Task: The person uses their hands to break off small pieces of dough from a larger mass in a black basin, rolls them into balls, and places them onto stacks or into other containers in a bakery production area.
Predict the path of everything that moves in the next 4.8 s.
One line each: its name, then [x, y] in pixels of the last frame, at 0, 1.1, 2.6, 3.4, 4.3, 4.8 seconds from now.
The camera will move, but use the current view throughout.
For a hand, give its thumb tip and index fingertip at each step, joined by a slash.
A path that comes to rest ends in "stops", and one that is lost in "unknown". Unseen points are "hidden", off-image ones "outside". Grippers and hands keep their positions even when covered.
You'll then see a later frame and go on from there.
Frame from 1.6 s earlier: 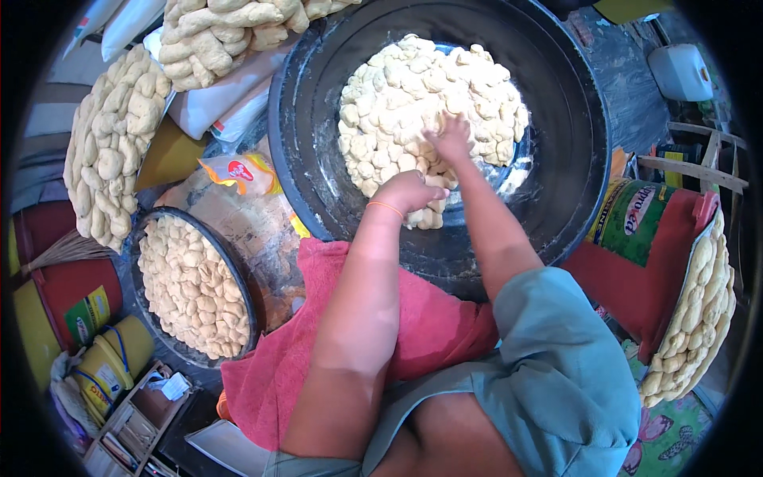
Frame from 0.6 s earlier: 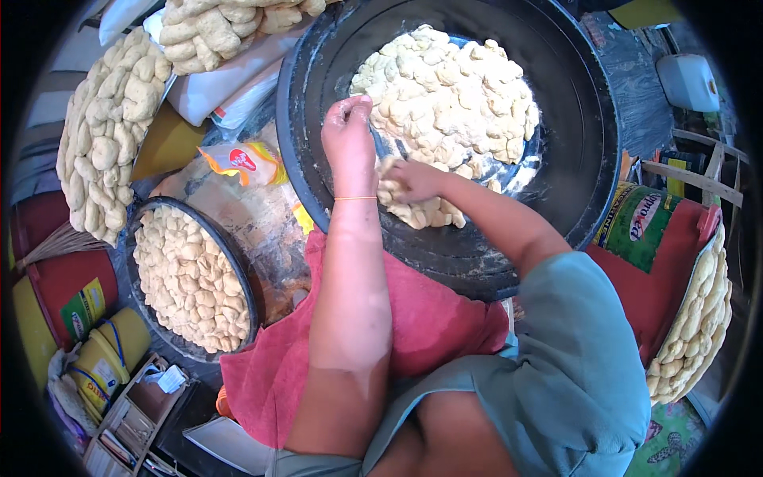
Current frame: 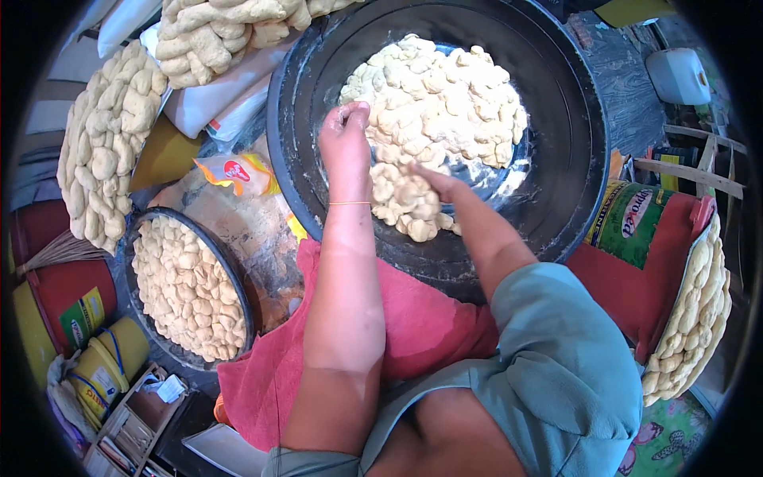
handful of small dough pieces: [408, 200] [420, 204] [420, 204] [420, 204] [405, 207] [423, 200]
pale dough lump: hidden [405, 137] [391, 119] [420, 140] hidden hidden
left hand: [369, 106]/[368, 102] [393, 119]/[389, 121] [385, 112]/[388, 102] [418, 125]/[422, 121] [343, 106]/[347, 109] [360, 97]/[367, 102]
right hand: [415, 166]/[408, 180] [417, 130]/[405, 113] [398, 133]/[397, 111] [402, 150]/[404, 110] [363, 173]/[362, 150] [433, 174]/[443, 152]

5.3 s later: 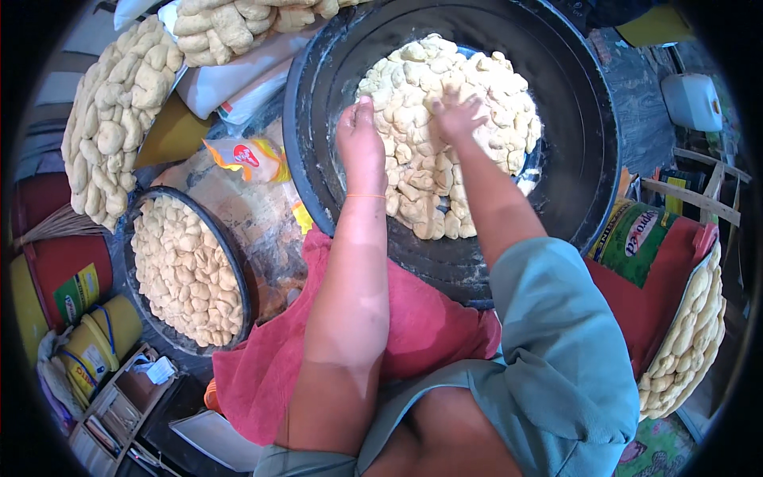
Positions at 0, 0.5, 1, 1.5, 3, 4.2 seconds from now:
handful of small dough pieces: [429, 200] [429, 200] [429, 200] [413, 212] [410, 204] [410, 204]
right hand: [422, 111]/[441, 93] [445, 103]/[456, 88] [426, 179]/[423, 166] [385, 182]/[376, 161] [404, 143]/[410, 132] [413, 115]/[414, 110]

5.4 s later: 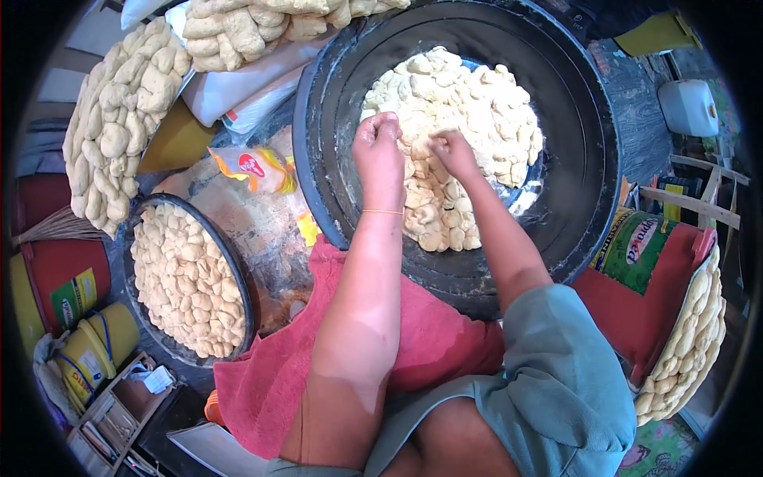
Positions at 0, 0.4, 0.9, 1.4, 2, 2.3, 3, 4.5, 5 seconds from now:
right hand: [425, 150]/[431, 141] [424, 128]/[428, 124] [449, 129]/[445, 109] [448, 172]/[450, 162] [461, 153]/[458, 145] [470, 154]/[473, 152] [423, 152]/[420, 136] [438, 167]/[444, 151] [441, 164]/[436, 150]

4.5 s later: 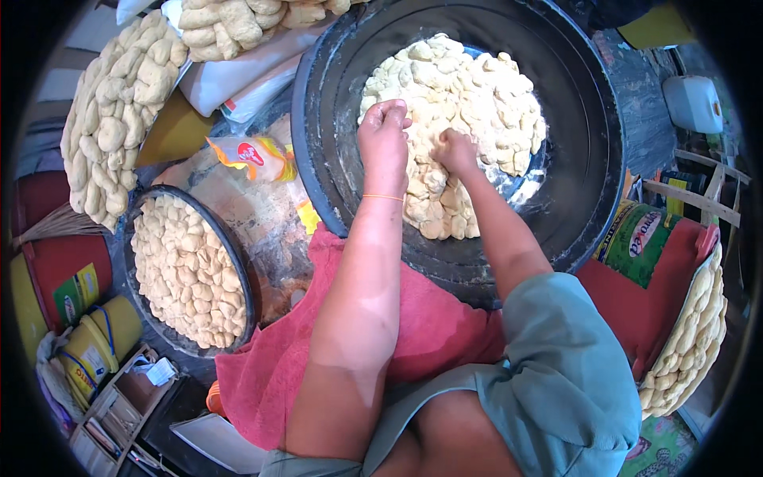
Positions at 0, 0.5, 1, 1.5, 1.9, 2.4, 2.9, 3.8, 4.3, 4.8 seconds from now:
handful of small dough pieces: [439, 205] [439, 205] [442, 205] [424, 197] [431, 191] [427, 197] [422, 182] [418, 197] [421, 207] [423, 184]
left hand: [401, 106]/[404, 103] [404, 105]/[404, 103] [401, 109]/[402, 108] [403, 106]/[402, 106] [384, 107]/[384, 105] [389, 106]/[389, 105] [403, 102]/[403, 101] [377, 109]/[379, 108] [386, 105]/[388, 104] [374, 106]/[377, 103]
right hand: [439, 153]/[445, 138] [442, 151]/[437, 136] [484, 168]/[480, 168] [438, 160]/[413, 172] [401, 147]/[397, 134] [448, 229]/[433, 213] [433, 139]/[404, 149] [425, 239]/[406, 216] [449, 174]/[428, 188] [392, 151]/[385, 156]

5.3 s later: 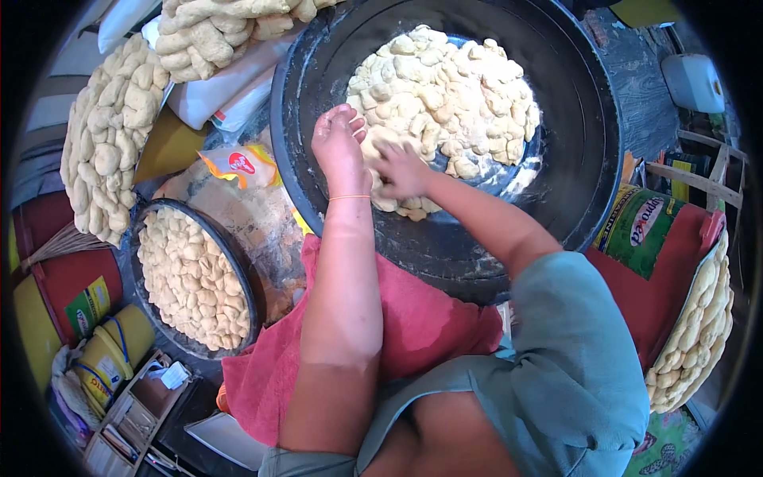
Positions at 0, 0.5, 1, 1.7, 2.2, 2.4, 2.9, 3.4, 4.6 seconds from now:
handful of small dough pieces: [403, 191] [399, 181] [427, 195] [407, 192] [410, 190] [425, 190] [410, 191] [429, 213] [149, 281]
right hand: [382, 189]/[371, 159] [359, 112]/[367, 87] [446, 205]/[434, 194] [429, 195]/[422, 199] [429, 164]/[438, 156] [460, 156]/[451, 154] [440, 158]/[419, 173] [440, 180]/[422, 192] [115, 265]/[123, 271]

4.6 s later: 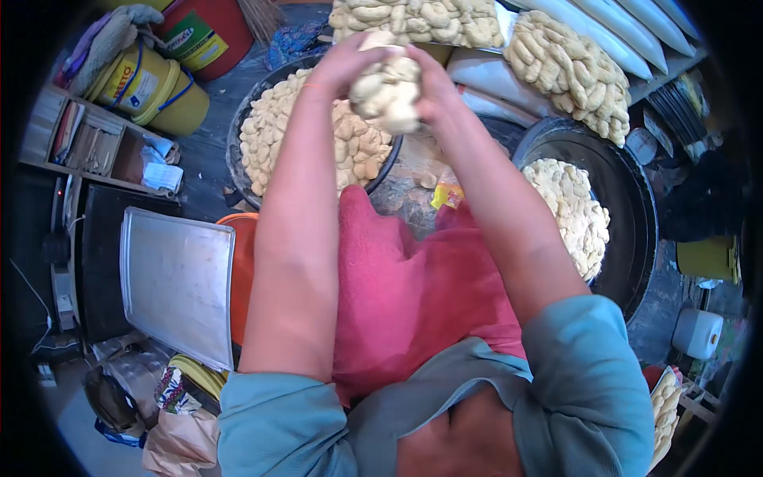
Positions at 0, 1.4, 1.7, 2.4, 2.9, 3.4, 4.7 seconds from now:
handful of small dough pieces: [386, 86] [315, 132] [312, 130] [309, 129] [320, 131] stops
small pale dough piece: hidden [419, 119] [415, 110] [405, 89] hidden hidden hidden
left hand: [389, 54]/[384, 48] [304, 143]/[293, 129] [303, 145]/[297, 129] [312, 147]/[304, 133] [340, 148]/[336, 128] [530, 220]/[528, 193] [529, 235]/[521, 228]
right hand: [402, 48]/[379, 56] [404, 128]/[408, 126] [397, 90]/[401, 83] [408, 101]/[407, 92] [523, 228]/[523, 210] [513, 298]/[513, 293] [545, 178]/[561, 175]

